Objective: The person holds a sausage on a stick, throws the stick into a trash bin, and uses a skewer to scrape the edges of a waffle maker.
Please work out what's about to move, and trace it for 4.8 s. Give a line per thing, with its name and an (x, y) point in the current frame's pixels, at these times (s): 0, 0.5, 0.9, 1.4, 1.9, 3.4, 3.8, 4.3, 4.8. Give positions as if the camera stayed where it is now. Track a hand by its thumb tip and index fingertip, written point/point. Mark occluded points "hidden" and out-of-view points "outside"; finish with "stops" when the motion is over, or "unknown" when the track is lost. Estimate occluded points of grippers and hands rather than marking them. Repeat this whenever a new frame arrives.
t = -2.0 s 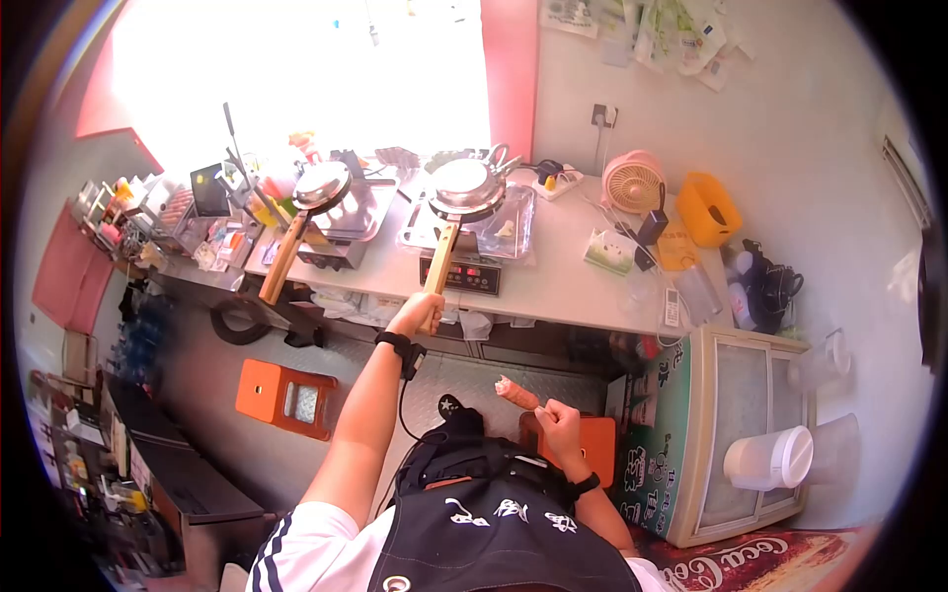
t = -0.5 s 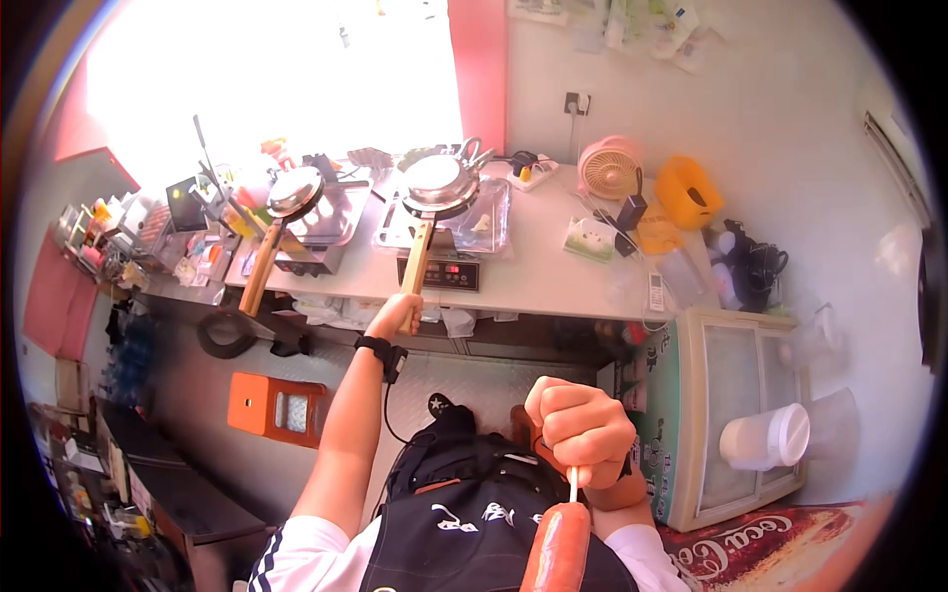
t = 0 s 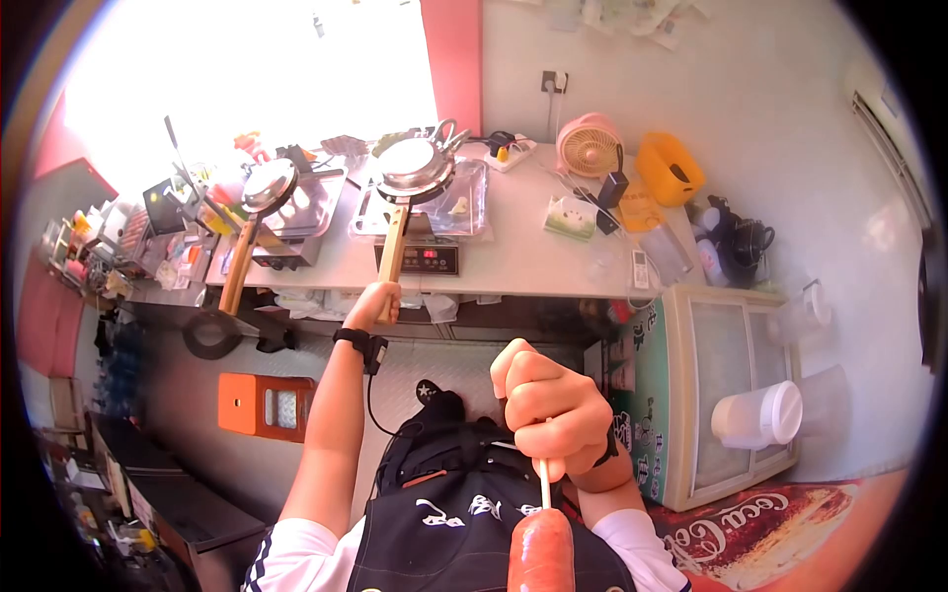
sausage on a wooden stick: (542, 551) (548, 551) (542, 552) (539, 552) (539, 547) (843, 401) (838, 423) (825, 393) (674, 313)
right hand: (550, 493)/(526, 445) (579, 448)/(543, 442) (556, 465)/(524, 449) (539, 453)/(519, 440) (542, 455)/(509, 436) (711, 513)/(684, 518) (723, 522)/(676, 535) (711, 542)/(665, 540) (638, 359)/(618, 374)

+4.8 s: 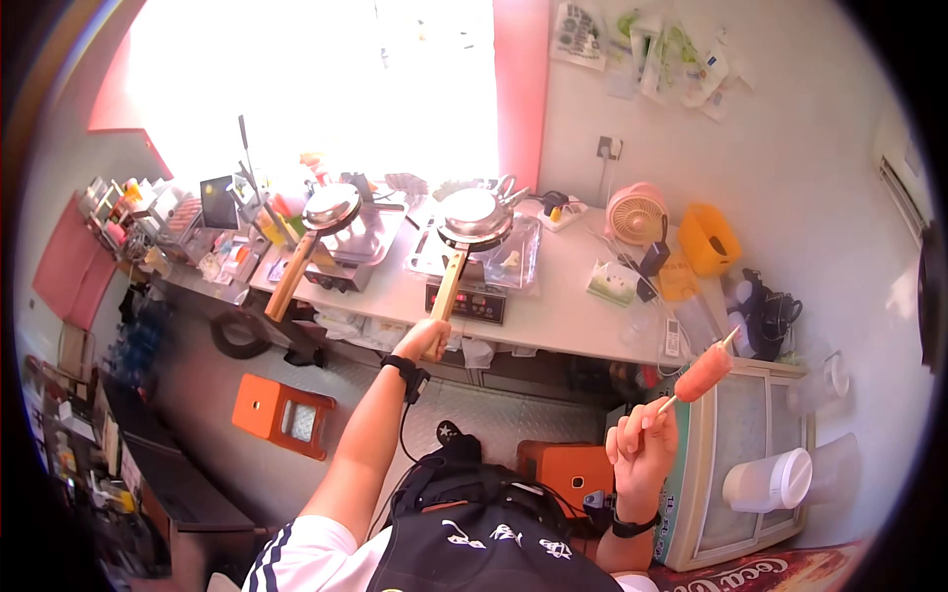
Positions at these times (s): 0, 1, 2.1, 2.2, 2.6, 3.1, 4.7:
sausage on a wooden stick: (702, 373) (621, 381) (605, 383) (605, 383) (599, 384) hidden hidden
right hand: (668, 410)/(648, 424) (630, 411)/(620, 419) (614, 415)/(613, 423) stops

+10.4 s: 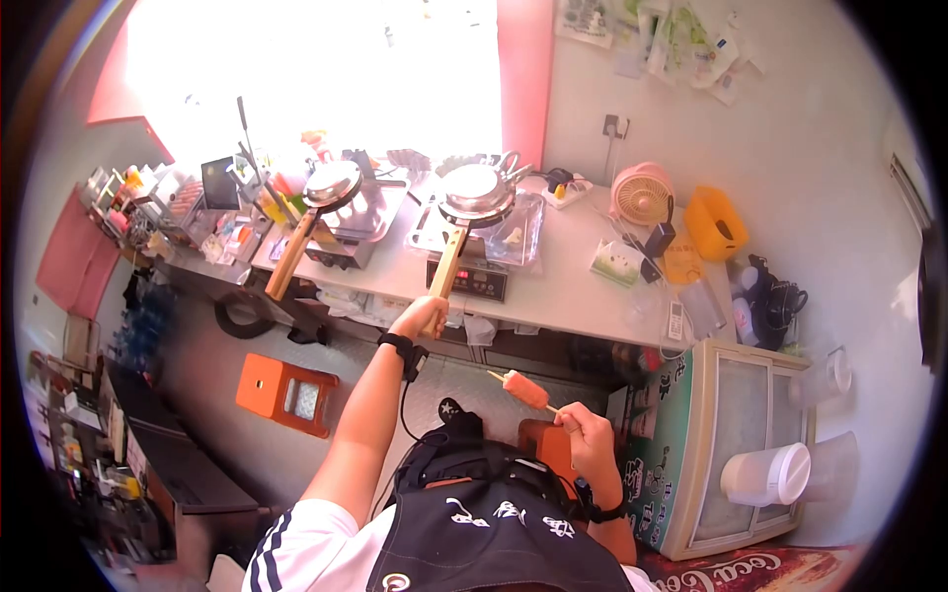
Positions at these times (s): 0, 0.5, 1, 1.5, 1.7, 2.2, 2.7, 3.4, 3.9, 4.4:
sausage on a wooden stick: (526, 391) (553, 415) (600, 559) (601, 569) (590, 570) (574, 569) (569, 569) (575, 568) (574, 569) (566, 572)
right hand: (563, 411)/(561, 417) (597, 400)/(596, 399) (630, 484)/(623, 472) (623, 492)/(611, 478) (615, 474)/(602, 463) (595, 465)/(591, 459) (587, 473)/(584, 460) (599, 485)/(583, 463) (587, 479)/(581, 462) (577, 488)/(567, 469)

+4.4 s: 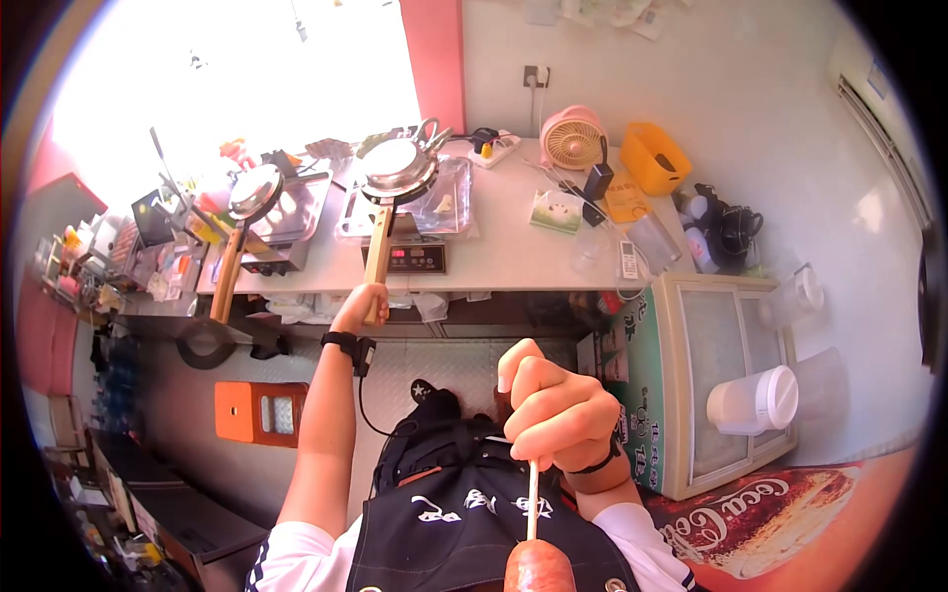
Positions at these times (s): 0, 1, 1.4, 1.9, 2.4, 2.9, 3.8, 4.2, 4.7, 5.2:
sausage on a wooden stick: (539, 567) (543, 561) (536, 559) (543, 549) (535, 541) (533, 466) (521, 386) (507, 364) (494, 357) (493, 354)
left hand: (384, 290)/(381, 296) (385, 289)/(382, 295) (385, 289)/(381, 294) (384, 290)/(382, 295) (384, 290)/(382, 294) (385, 289)/(382, 294) (373, 287)/(363, 262) stops
right hand: (530, 475)/(518, 452) (542, 461)/(521, 443) (549, 473)/(528, 443) (557, 451)/(533, 419) (537, 427)/(522, 404) (547, 386)/(533, 377) (545, 369)/(548, 376) (533, 366)/(534, 374) (523, 366)/(524, 373) (525, 364)/(524, 372)

